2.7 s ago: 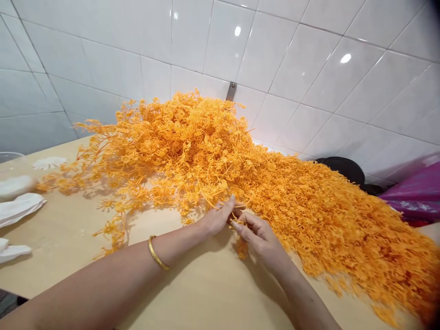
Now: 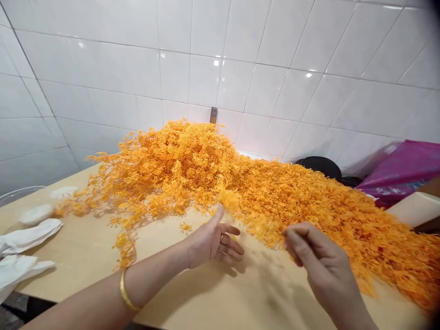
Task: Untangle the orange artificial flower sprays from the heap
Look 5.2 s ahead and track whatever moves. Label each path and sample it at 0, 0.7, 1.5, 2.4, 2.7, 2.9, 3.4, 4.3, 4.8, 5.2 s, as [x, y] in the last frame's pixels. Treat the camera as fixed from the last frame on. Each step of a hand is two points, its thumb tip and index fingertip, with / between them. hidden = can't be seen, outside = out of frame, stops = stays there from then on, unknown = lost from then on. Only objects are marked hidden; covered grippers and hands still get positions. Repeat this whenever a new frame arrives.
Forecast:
orange artificial flower spray: [253, 220] [200, 229] [204, 257] [214, 240] [218, 241] [214, 247] [213, 246] [212, 249] [234, 211] [246, 198]
left hand: [224, 206]/[243, 234] [209, 202]/[219, 212] [222, 224]/[216, 230] [237, 214]/[233, 214] [239, 218]/[230, 221] [239, 222]/[225, 225] [237, 222]/[231, 222] [240, 227]/[234, 228] [211, 185]/[223, 194] [223, 199]/[230, 210]
right hand: [288, 235]/[285, 242] [236, 255]/[221, 255] [251, 284]/[236, 285] [237, 195]/[236, 199] [253, 192]/[253, 203] [284, 187]/[282, 191] [236, 209]/[239, 219] [227, 211]/[227, 213] [265, 192]/[265, 200] [276, 191]/[272, 196]

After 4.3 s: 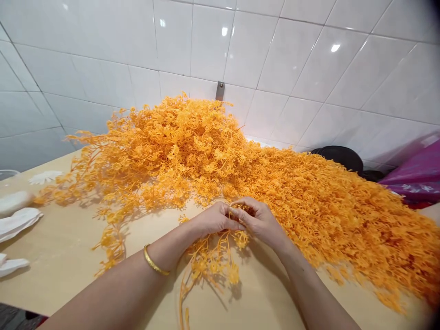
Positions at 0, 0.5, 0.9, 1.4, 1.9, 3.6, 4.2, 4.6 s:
orange artificial flower spray: [213, 252] [240, 207] [255, 192] [235, 182] [230, 187] [222, 195] stops
left hand: [247, 228]/[239, 228] [214, 176]/[227, 187] [229, 194]/[237, 207] [242, 191]/[242, 190] [241, 195]/[239, 195] [235, 198]/[240, 204] [236, 195]/[244, 208] [229, 188]/[241, 190]
right hand: [233, 208]/[232, 210] [281, 187]/[279, 196] [294, 186]/[287, 192] [261, 194]/[261, 201] [253, 197]/[249, 205] unknown

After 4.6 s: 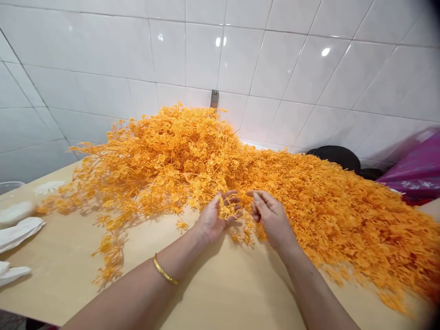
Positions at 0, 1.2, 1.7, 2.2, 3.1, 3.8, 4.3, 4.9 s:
left hand: [224, 192]/[237, 193] [220, 191]/[236, 192] [231, 194]/[239, 204] unknown
right hand: [252, 197]/[245, 197] [245, 210]/[240, 202] [235, 210]/[233, 214] [249, 199]/[251, 210] [233, 216]/[234, 217] [265, 234]/[257, 229] [239, 237]/[235, 243] [271, 227]/[271, 215]

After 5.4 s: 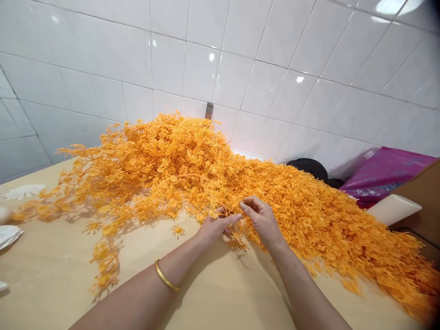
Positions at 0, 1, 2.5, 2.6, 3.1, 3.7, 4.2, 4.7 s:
orange artificial flower spray: [217, 204] [214, 196] [221, 197] [221, 199] [222, 198] [221, 197] [224, 198] [219, 195]
left hand: [238, 215]/[235, 216] [229, 206]/[223, 210] [235, 215]/[230, 217] [237, 216]/[232, 218] [237, 213]/[233, 218] [234, 211]/[231, 216] [240, 212]/[236, 222] [233, 208]/[231, 220]
right hand: [241, 203]/[241, 206] [253, 202]/[250, 199] [236, 212]/[240, 214] [237, 209]/[242, 216] [244, 201]/[246, 199] [234, 209]/[237, 211] [246, 200]/[249, 210] [265, 198]/[266, 209]

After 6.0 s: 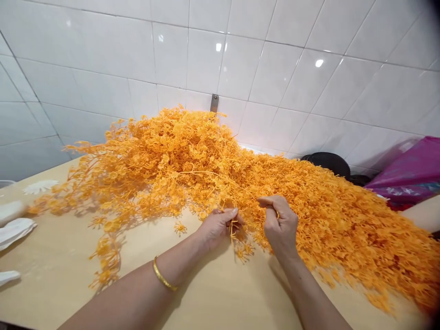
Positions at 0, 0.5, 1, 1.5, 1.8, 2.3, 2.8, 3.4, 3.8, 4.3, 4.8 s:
orange artificial flower spray: [223, 194] [231, 200] [235, 205] [222, 199] [225, 200] [226, 180] [210, 165] [222, 184] [212, 187] [206, 185] [214, 191]
small clump of orange florets: hidden hidden hidden [232, 258] [232, 258] [232, 258] [228, 259] [269, 191] hidden hidden hidden
left hand: [241, 209]/[241, 221] [248, 220]/[245, 228] [250, 226]/[248, 230] [229, 203]/[232, 206] [234, 200]/[235, 207] [238, 175]/[235, 186] [199, 163]/[210, 171] [220, 193]/[224, 188] [210, 185]/[217, 187] [211, 190]/[217, 186] [227, 203]/[224, 197]
right hand: [266, 207]/[254, 203] [248, 206]/[243, 209] [279, 194]/[281, 198] [248, 207]/[249, 210] [263, 195]/[266, 200] [292, 181]/[299, 188] [233, 271]/[226, 253] [263, 200]/[262, 198] [250, 219]/[253, 212] [239, 226]/[233, 214] [246, 211]/[238, 198]

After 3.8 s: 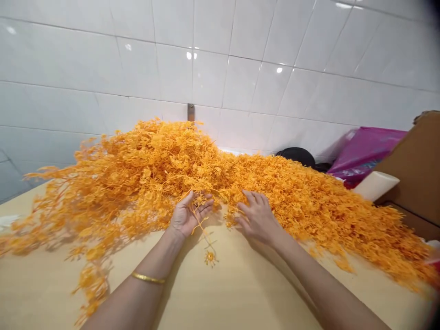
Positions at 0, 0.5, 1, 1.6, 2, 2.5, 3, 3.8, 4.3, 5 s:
orange artificial flower spray: [198, 194] [192, 193] [201, 198] [205, 199] [207, 204] [208, 203] [209, 203] [210, 205] [216, 200] [201, 194]
left hand: [196, 193]/[203, 193] [197, 198]/[203, 193] [214, 207]/[211, 202] [216, 210]/[212, 205] [222, 217]/[222, 214] [223, 215]/[220, 216] [225, 212]/[220, 215] [228, 226]/[222, 235] [234, 216]/[232, 227] [207, 200]/[213, 205]
right hand: [237, 218]/[239, 211] [228, 227]/[221, 216] [230, 211]/[222, 201] [223, 209]/[221, 211] [225, 210]/[222, 213] [225, 209]/[225, 214] [248, 193]/[248, 201] [223, 217]/[219, 216] [246, 195]/[247, 200] [248, 193]/[253, 197]

